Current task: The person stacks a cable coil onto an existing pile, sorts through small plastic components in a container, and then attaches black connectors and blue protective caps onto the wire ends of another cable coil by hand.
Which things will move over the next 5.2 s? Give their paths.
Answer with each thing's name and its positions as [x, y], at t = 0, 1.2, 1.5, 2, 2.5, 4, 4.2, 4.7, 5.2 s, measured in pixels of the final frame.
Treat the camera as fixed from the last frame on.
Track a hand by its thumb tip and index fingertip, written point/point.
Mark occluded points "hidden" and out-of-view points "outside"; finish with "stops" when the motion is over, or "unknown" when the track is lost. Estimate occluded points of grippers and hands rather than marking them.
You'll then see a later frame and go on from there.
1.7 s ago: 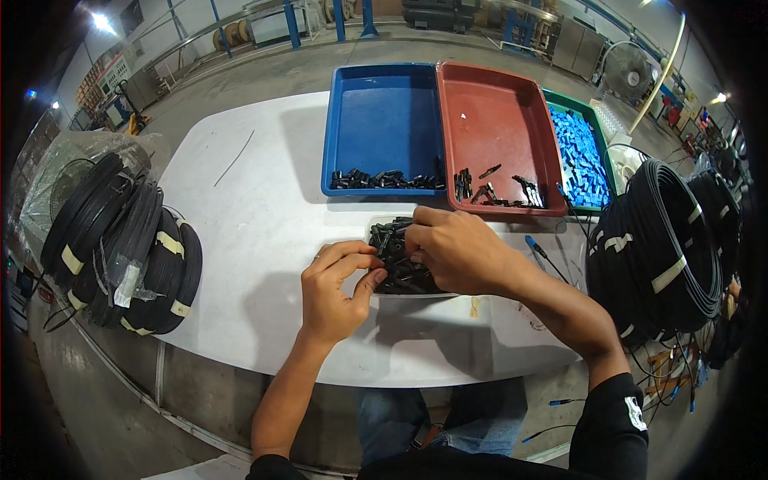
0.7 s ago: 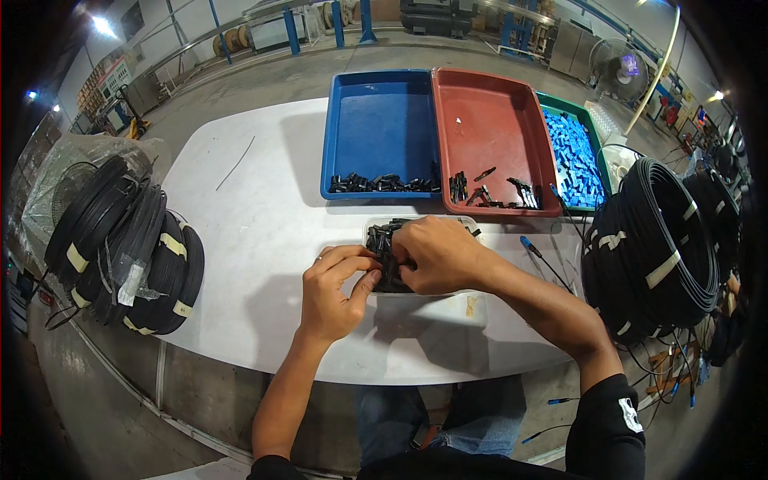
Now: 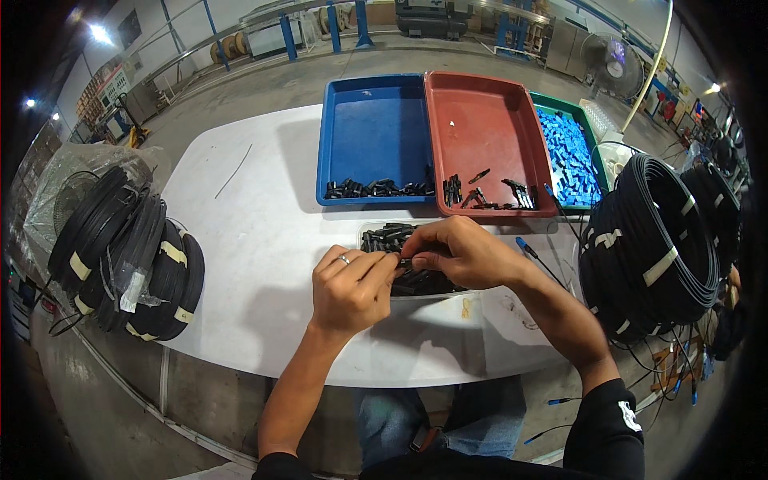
small black plastic part: [403, 262] [393, 257] [390, 260] [396, 237] hidden hidden hidden hidden hidden
left hand: [389, 269]/[391, 260] [385, 263]/[382, 263] [383, 265]/[380, 266] [375, 259]/[376, 266] [355, 284]/[358, 269] [372, 266]/[369, 254] [383, 265]/[377, 259] [375, 253]/[378, 244] [375, 248]/[376, 246]
right hand: [415, 266]/[409, 256] [404, 263]/[401, 251] [402, 266]/[401, 257] [406, 236]/[395, 229] [390, 163]/[392, 147] [422, 250]/[403, 238] [425, 251]/[409, 243] [400, 249]/[394, 237] [399, 249]/[405, 236]

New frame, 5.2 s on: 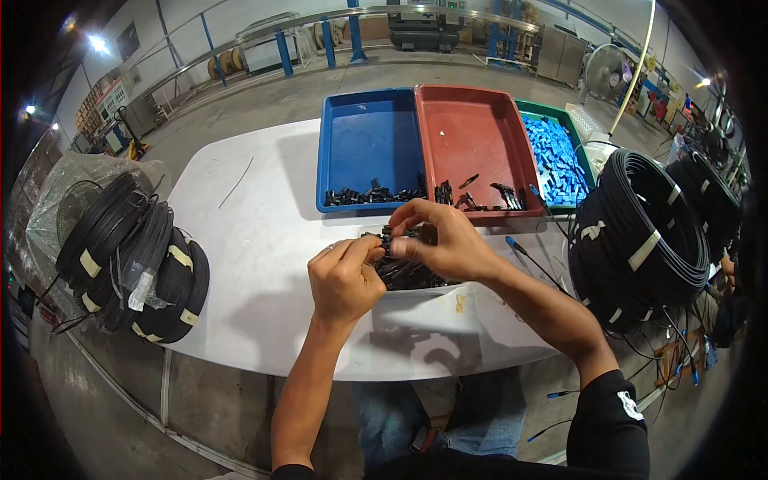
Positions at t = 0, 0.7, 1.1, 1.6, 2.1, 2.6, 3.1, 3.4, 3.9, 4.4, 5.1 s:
small black plastic part: hidden hidden hidden hidden hidden hidden [412, 251] [395, 254] [397, 251] [385, 267] [426, 201]
left hand: [372, 247]/[374, 245] [372, 249]/[377, 258] [370, 239]/[375, 253] [373, 245]/[374, 240] [344, 278]/[358, 277] [366, 279]/[371, 278] [400, 253]/[397, 249] [390, 252]/[388, 250] [388, 254]/[384, 255] [379, 261]/[376, 260] [378, 260]/[372, 265]
right hand: [395, 247]/[400, 235] [409, 247]/[390, 240] [386, 251]/[388, 241] [390, 166]/[396, 159] [404, 269]/[394, 262] [411, 239]/[403, 222] [418, 259]/[418, 251] [413, 253]/[413, 236] [408, 256]/[411, 242] [402, 270]/[395, 259] [429, 202]/[428, 198]

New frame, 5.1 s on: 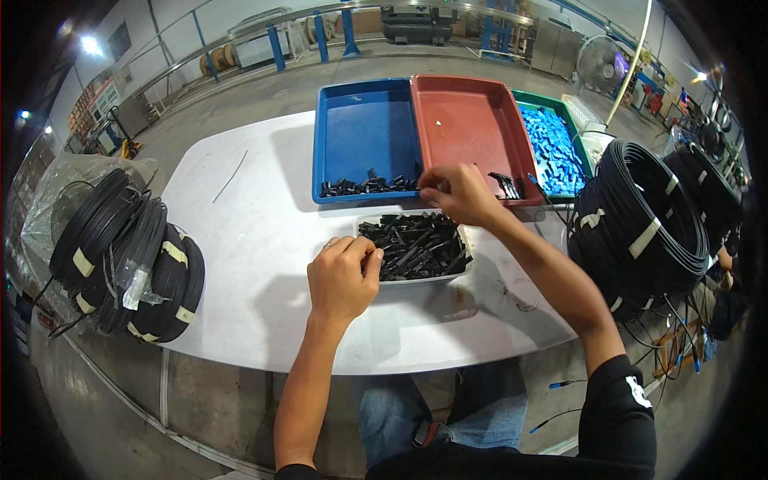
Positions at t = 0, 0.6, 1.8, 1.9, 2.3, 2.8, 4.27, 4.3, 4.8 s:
clear plastic tub of black parts: [414, 256] [416, 247] [436, 250] [434, 247] [429, 249] [425, 249] [419, 248] stops
left hand: [376, 251]/[369, 256] [444, 285]/[462, 254] [433, 253]/[428, 246] [430, 262]/[426, 251] [431, 280]/[425, 260] [416, 262]/[412, 253] [449, 281]/[427, 237] [450, 281]/[430, 237] [446, 297]/[432, 259]
right hand: [425, 192]/[424, 188] [422, 182]/[423, 174] [430, 224]/[422, 217] [448, 223]/[441, 215] [463, 251]/[459, 244] [448, 266]/[444, 259] [466, 263]/[457, 247] [465, 264]/[456, 248] [457, 268]/[446, 257]

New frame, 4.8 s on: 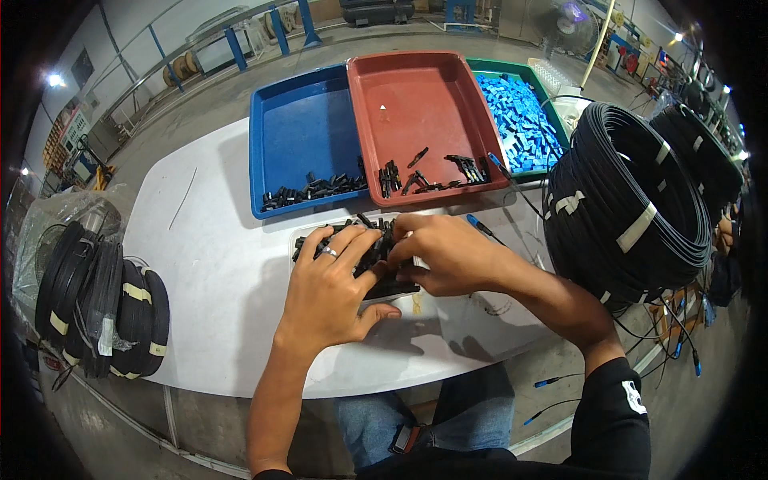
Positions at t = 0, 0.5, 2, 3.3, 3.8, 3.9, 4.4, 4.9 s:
small black plastic part: hidden hidden hidden hidden hidden hidden [356, 222] [338, 232]
left hand: [397, 313]/[378, 271] [388, 302]/[373, 265] [336, 256]/[327, 251] [375, 286]/[358, 248] [366, 263]/[372, 248] [364, 259]/[370, 248] [345, 254]/[325, 236] [329, 241]/[329, 231]
right hand: [408, 277]/[395, 266] [402, 279]/[401, 268] [353, 261]/[344, 243] [405, 234]/[400, 226] [405, 252]/[399, 240] [399, 252]/[396, 237] [354, 235]/[341, 220] [342, 233]/[346, 229]

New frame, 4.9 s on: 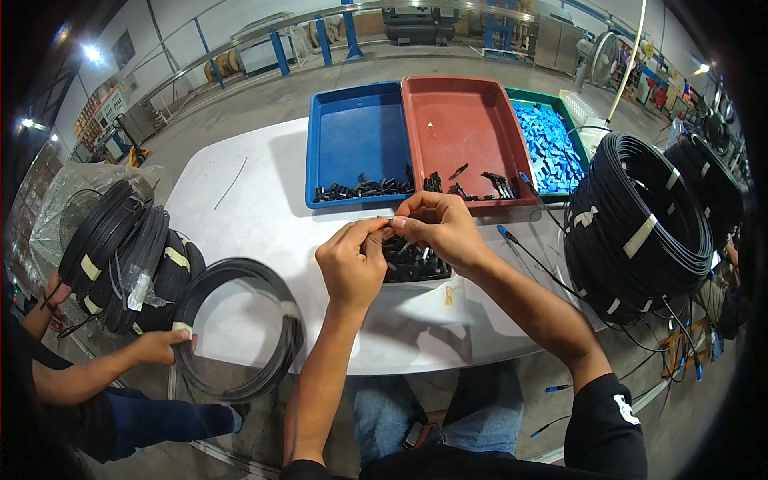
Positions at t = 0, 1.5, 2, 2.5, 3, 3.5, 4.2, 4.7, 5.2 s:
clear plastic tub of black parts: [404, 259] [404, 259] [404, 259] [397, 257] [363, 231] [264, 176] [272, 168] [273, 158] [273, 158]
taped black cable coil: [238, 328] [238, 328] [238, 328] [238, 328] [238, 328] [238, 328] [238, 328] [238, 328] [254, 318]
small black plastic part: [390, 222] [400, 198] hidden hidden hidden hidden hidden hidden hidden
left hand: [381, 229]/[382, 220] [379, 240]/[374, 234] [377, 244]/[373, 236] [343, 241]/[331, 225] [286, 254]/[301, 226] [410, 391]/[426, 398] [309, 421]/[331, 429] [248, 387]/[233, 385] [216, 360]/[173, 343]
right hand: [394, 222]/[396, 221] [404, 203]/[404, 194] [400, 211]/[402, 193] [423, 297]/[424, 212] [400, 269]/[396, 208] [263, 187]/[283, 153] [277, 187]/[282, 166] [261, 212]/[292, 194] [280, 260]/[284, 239]

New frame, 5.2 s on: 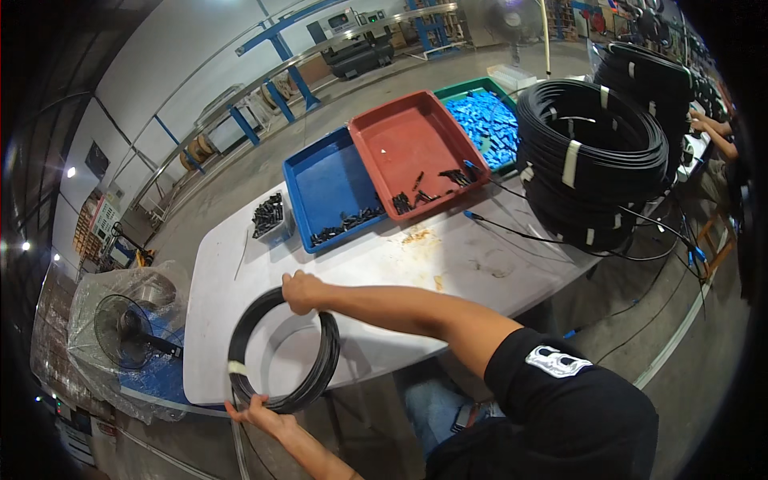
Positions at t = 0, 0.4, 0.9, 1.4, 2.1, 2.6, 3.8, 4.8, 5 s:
taped black cable coil: [284, 350] [400, 299] [467, 294] [430, 307] [464, 296] [460, 293] [470, 301] [477, 302] [468, 293]
black connector boot: hidden hidden hidden hidden hidden hidden hidden [320, 232] [353, 255]
left hand: [264, 398]/[225, 396] [338, 324]/[319, 282] [410, 275]/[408, 252] [246, 403]/[269, 420] [395, 444]/[361, 416] [424, 309]/[401, 276] [428, 273]/[423, 266] [320, 237]/[319, 230] [356, 262]/[350, 251]
right hand: [297, 303]/[295, 286] [461, 274]/[469, 241] [522, 289]/[545, 265] [401, 338]/[392, 331] [339, 285]/[332, 285] [460, 61]/[441, 51] [361, 237]/[352, 237] [387, 248]/[388, 250] [381, 253]/[382, 255]

